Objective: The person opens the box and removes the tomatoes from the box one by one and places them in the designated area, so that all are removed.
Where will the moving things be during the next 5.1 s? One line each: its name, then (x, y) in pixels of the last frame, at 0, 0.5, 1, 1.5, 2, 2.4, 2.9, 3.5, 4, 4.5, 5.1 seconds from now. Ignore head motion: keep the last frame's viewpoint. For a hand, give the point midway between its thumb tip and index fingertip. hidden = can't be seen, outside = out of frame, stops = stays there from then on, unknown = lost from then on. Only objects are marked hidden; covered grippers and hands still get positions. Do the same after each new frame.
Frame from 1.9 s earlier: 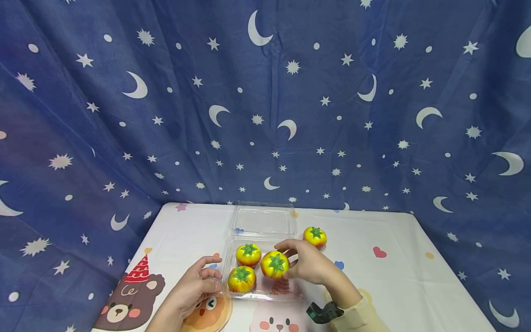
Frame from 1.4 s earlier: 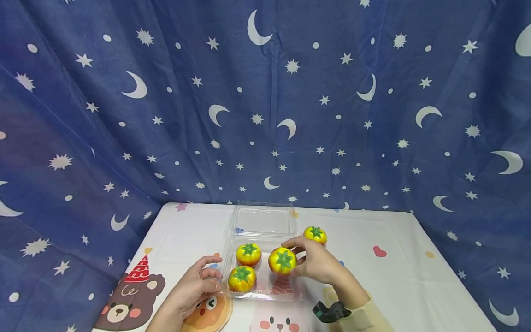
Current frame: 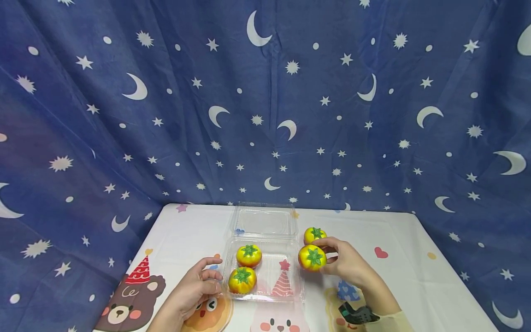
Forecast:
yellow-red tomato: (312, 258) (321, 259) (329, 259) (335, 257) (339, 252) (340, 247) (340, 244) stops
right hand: (314, 257) (324, 259) (332, 258) (338, 256) (343, 250) (344, 247) (344, 243) (345, 240) (345, 241) (352, 240) (357, 237)

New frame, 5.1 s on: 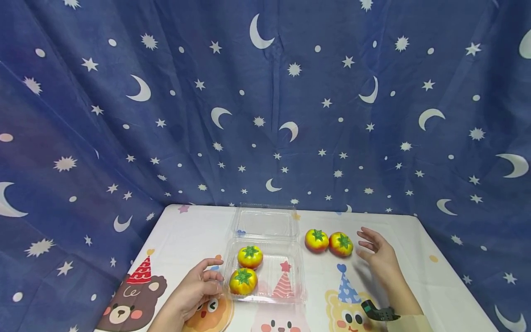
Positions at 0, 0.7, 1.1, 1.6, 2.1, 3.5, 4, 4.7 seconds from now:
right hand: (358, 239) (351, 235) (341, 238) (327, 246) (314, 249) (276, 260) (266, 267) (258, 272)

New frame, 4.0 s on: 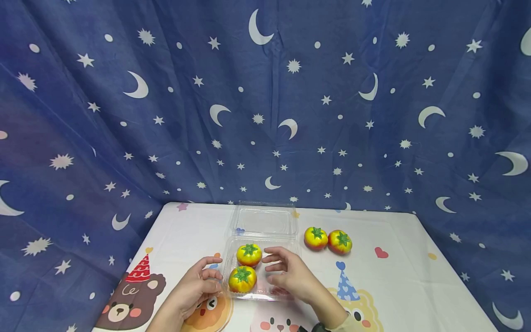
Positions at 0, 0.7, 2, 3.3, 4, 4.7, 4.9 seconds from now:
yellow-red tomato: (242, 279) (242, 279) (240, 279) (244, 275) (252, 269) (267, 265) (273, 264)
right hand: (265, 265) (257, 270) (245, 274) (250, 273) (259, 267) (275, 264) (280, 263)

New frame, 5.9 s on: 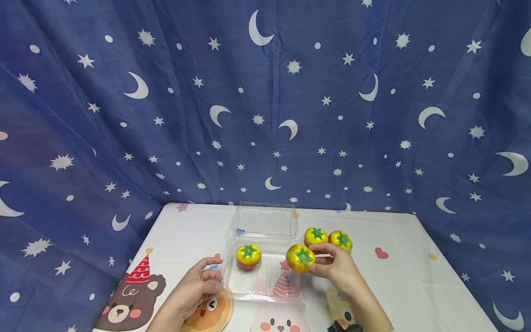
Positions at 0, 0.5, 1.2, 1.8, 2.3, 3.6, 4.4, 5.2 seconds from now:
yellow-red tomato: (300, 259) (317, 258) (335, 260) (341, 262) stops
right hand: (308, 259) (324, 259) (341, 259) (348, 261) (350, 262) (360, 257) (353, 253) (323, 254)

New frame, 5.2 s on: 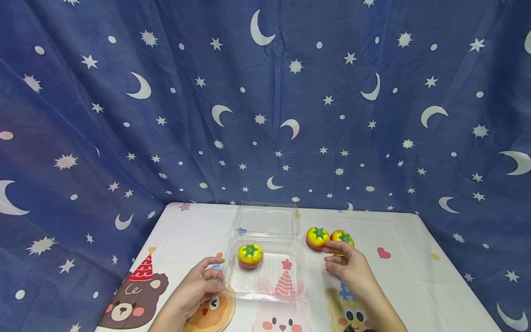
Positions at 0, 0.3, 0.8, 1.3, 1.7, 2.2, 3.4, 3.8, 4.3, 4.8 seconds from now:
right hand: (325, 254) (315, 252) (297, 253) (286, 253) (278, 252) (271, 252) (258, 252) (256, 253) (254, 254) (252, 256)

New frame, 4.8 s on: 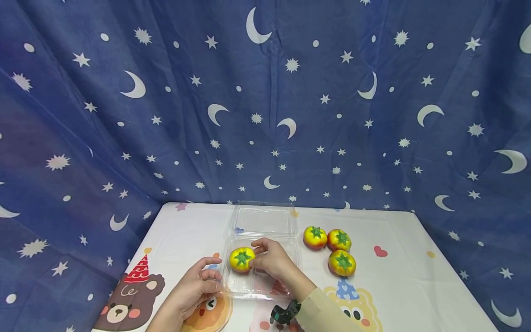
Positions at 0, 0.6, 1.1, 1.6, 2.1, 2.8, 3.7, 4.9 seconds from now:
yellow-red tomato: (242, 260) (242, 260) (243, 262) (246, 256) (258, 251) (271, 249) (289, 247) (313, 252)
right hand: (249, 256) (247, 255) (248, 257) (252, 254) (263, 249) (277, 246) (296, 246) (319, 252)

